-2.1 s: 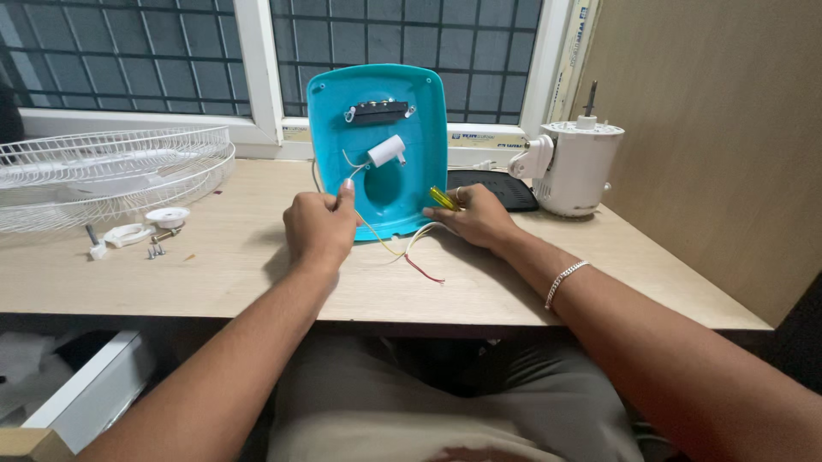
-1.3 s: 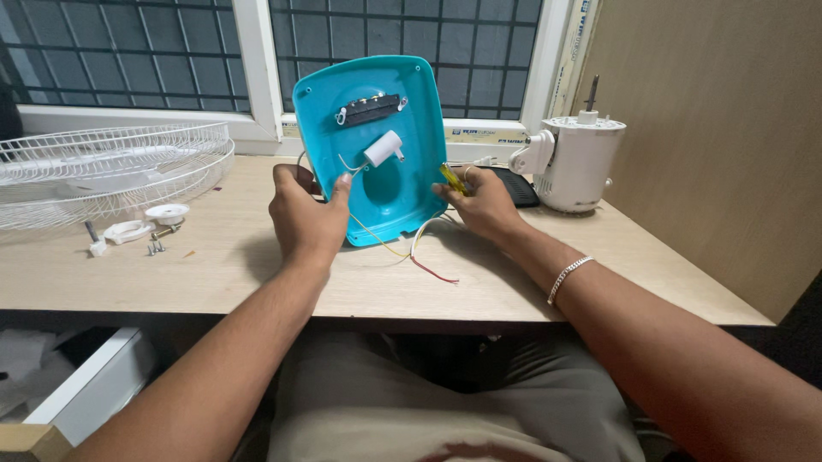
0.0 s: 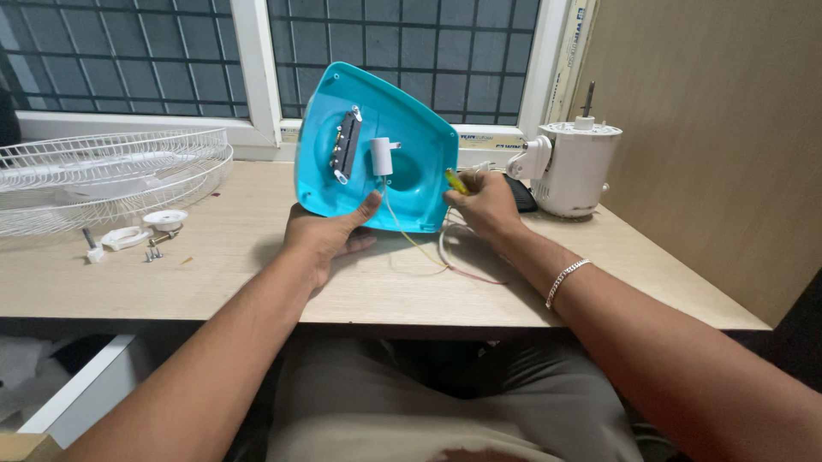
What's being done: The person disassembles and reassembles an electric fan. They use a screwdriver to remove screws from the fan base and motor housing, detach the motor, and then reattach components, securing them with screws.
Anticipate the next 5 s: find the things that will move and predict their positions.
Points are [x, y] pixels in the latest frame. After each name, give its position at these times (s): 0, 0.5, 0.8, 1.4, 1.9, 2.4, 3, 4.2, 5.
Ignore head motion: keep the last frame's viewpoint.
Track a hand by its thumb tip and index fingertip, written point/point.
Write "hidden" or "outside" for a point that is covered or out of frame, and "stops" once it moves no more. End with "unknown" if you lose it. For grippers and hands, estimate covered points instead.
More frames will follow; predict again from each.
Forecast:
teal plastic fan base: [374, 154] [389, 157] [392, 187] [368, 189] [368, 189] [375, 192] [392, 209] [430, 194] [428, 189]
yellow screwdriver: [457, 184] [475, 171] [476, 166] [471, 155] [465, 154] [440, 160] [466, 189] [469, 174] [454, 149]
white cylindrical capacitor: [381, 157] [397, 158] [396, 182] [370, 187] [370, 187] [381, 190] [398, 209] [434, 203] [434, 196]
left hand: [382, 196]/[363, 192] [376, 181]/[358, 189] [376, 177]/[346, 181] [352, 168]/[268, 113] [361, 165]/[362, 140] [373, 188]/[382, 163] [388, 210]/[399, 178] [443, 208]/[408, 189] [432, 206]/[410, 181]
right hand: [444, 194]/[448, 184] [463, 175]/[467, 168] [463, 168]/[469, 162] [455, 151]/[463, 163] [449, 143]/[460, 150] [447, 145]/[454, 153] [478, 177]/[486, 182] [473, 159]/[489, 162] [446, 149]/[465, 106]

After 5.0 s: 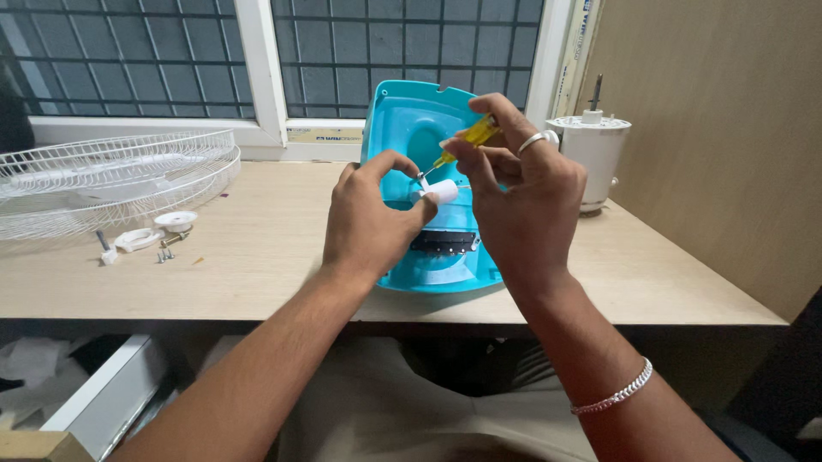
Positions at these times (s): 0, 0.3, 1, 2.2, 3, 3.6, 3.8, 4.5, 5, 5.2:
right hand: [454, 143]/[473, 99] [456, 147]/[490, 76] [466, 146]/[472, 95] [460, 140]/[468, 99] [453, 140]/[457, 105] [451, 136]/[454, 106] [468, 142]/[460, 100] [462, 139]/[470, 102] [456, 141]/[459, 103] [465, 145]/[461, 99]

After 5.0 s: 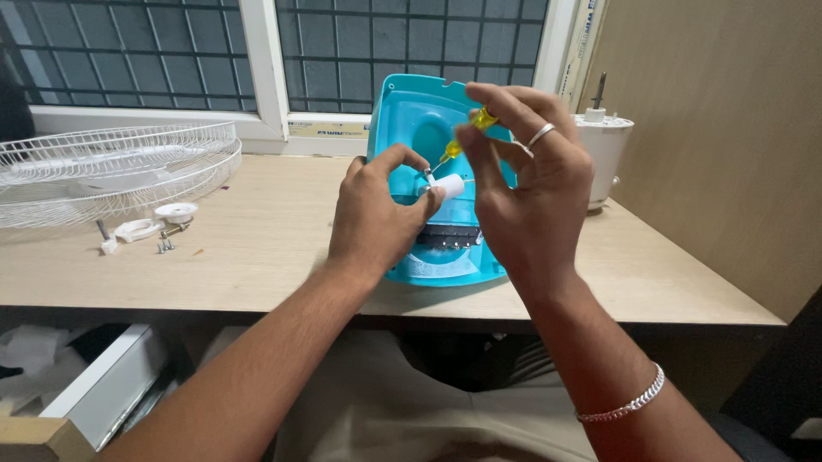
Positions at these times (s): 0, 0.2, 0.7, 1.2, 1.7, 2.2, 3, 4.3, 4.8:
teal plastic fan base: [441, 180] [441, 180] [441, 180] [441, 180] [441, 180] [441, 180] [441, 180] [407, 168] [400, 162]
yellow screwdriver: [461, 140] [462, 140] [514, 162] [464, 166] [464, 168] [484, 175] [473, 215] [394, 208] [419, 190]
white cylindrical capacitor: [448, 186] [448, 186] [447, 187] [428, 191] [427, 190] [442, 194] [412, 191] stops
small metal screw: [428, 171] [427, 171] [427, 172] [422, 170] [428, 168] hidden hidden hidden [138, 264]
left hand: [444, 193]/[423, 167] [443, 195]/[422, 170] [450, 196]/[424, 174] [437, 198]/[421, 171] [438, 199]/[420, 171] [439, 202]/[423, 167] [442, 153]/[438, 150] [122, 257]/[111, 254] [118, 244]/[106, 247]
right hand: [465, 132]/[469, 92] [473, 136]/[471, 88] [483, 148]/[483, 140] [427, 173]/[443, 174] [435, 172]/[443, 171] [454, 163]/[456, 171] [452, 156]/[450, 176] [361, 224]/[378, 209] [379, 190]/[393, 182]

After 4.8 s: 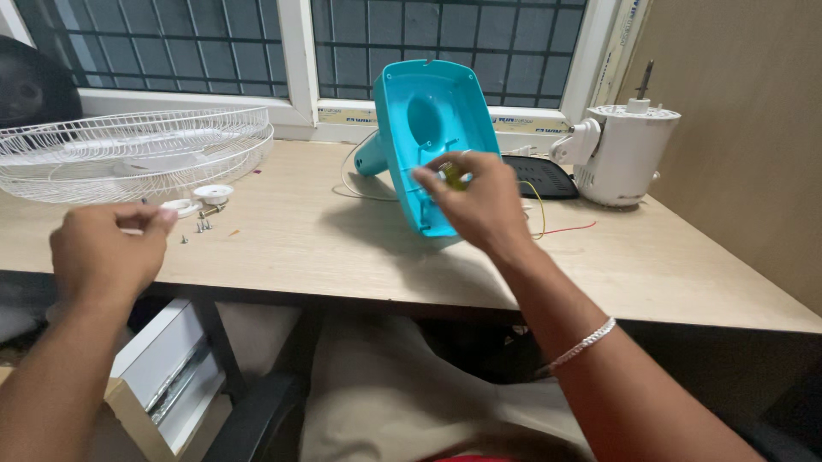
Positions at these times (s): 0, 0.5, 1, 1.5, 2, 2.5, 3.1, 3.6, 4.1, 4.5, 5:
teal plastic fan base: [437, 146] [437, 146] [437, 145] [445, 144] [455, 145] stops
yellow screwdriver: [453, 176] [535, 194] [528, 180] [533, 159] [488, 165] [476, 166] [466, 174] [465, 177] [464, 175] [461, 173] [470, 175]
left hand: [166, 221]/[156, 223] [433, 195]/[362, 162] [404, 199]/[380, 144] [420, 189]/[413, 179] [430, 205]/[427, 188] [430, 204]/[420, 195] [431, 204]/[419, 200] [433, 204]/[419, 199] [431, 203]/[423, 189] [431, 202]/[423, 193] [431, 208]/[422, 198]
right hand: [414, 174]/[428, 167] [569, 157]/[527, 154] [493, 170]/[500, 170] [506, 157]/[507, 169] [472, 164]/[509, 132] [458, 171]/[491, 146] [448, 182]/[467, 153] [452, 191]/[454, 144] [449, 184]/[480, 133] [459, 186]/[459, 140] [472, 181]/[470, 147]

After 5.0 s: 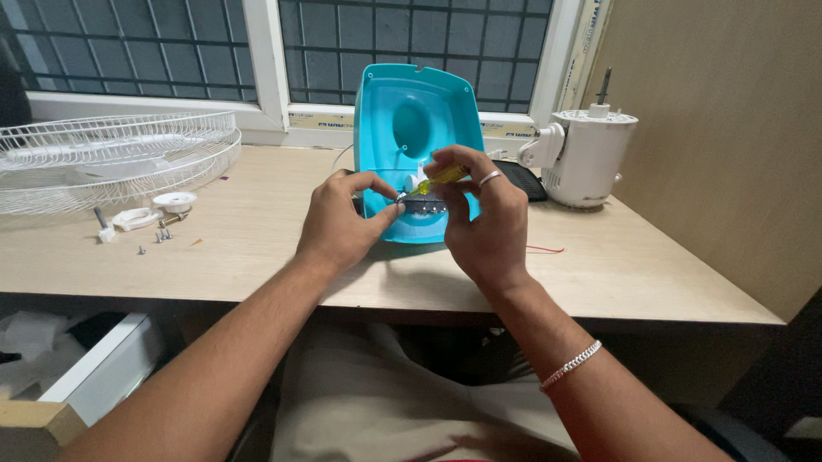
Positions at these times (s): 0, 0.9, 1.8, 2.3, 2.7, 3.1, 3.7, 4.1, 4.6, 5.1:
right hand: [439, 185]/[436, 151] [421, 187]/[424, 147] [443, 188]/[432, 143] [437, 182]/[431, 140] [431, 183]/[446, 128] [426, 190]/[431, 140] [434, 179]/[449, 125] [435, 181]/[436, 138] stops

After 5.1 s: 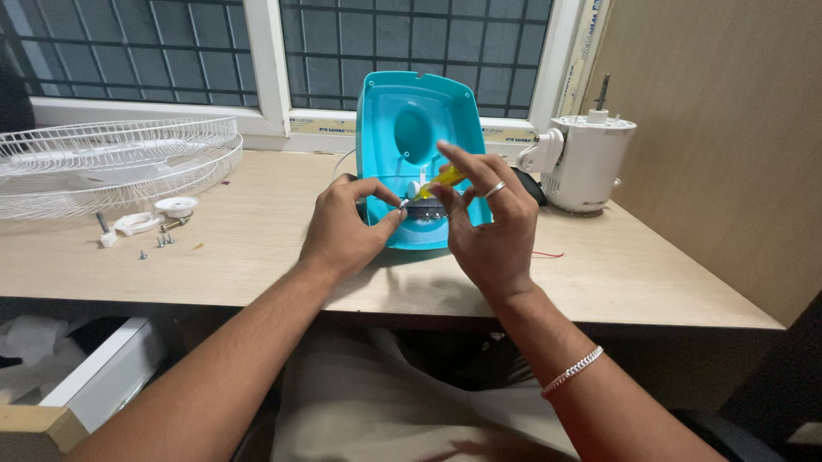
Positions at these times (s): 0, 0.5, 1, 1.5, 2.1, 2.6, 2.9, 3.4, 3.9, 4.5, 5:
yellow screwdriver: [437, 182] [437, 184] [439, 183] [438, 180] [437, 177] [437, 177] [437, 181] [438, 178] [442, 176] [458, 181] [449, 175]
left hand: [403, 215]/[396, 207] [402, 217]/[395, 209] [403, 215]/[396, 206] [402, 215]/[395, 204] [403, 216]/[395, 206] [403, 215]/[396, 207] [403, 214]/[396, 206] [404, 216]/[395, 201] [403, 217]/[396, 203] [405, 207]/[388, 199] [378, 166]/[358, 177]
right hand: [433, 186]/[440, 143] [434, 189]/[434, 153] [424, 190]/[435, 141] [438, 188]/[444, 147] [425, 188]/[442, 141] [437, 188]/[436, 139] [436, 187]/[437, 143] [448, 183]/[445, 140] [447, 180]/[453, 142] [448, 174]/[470, 175] [455, 190]/[447, 168]

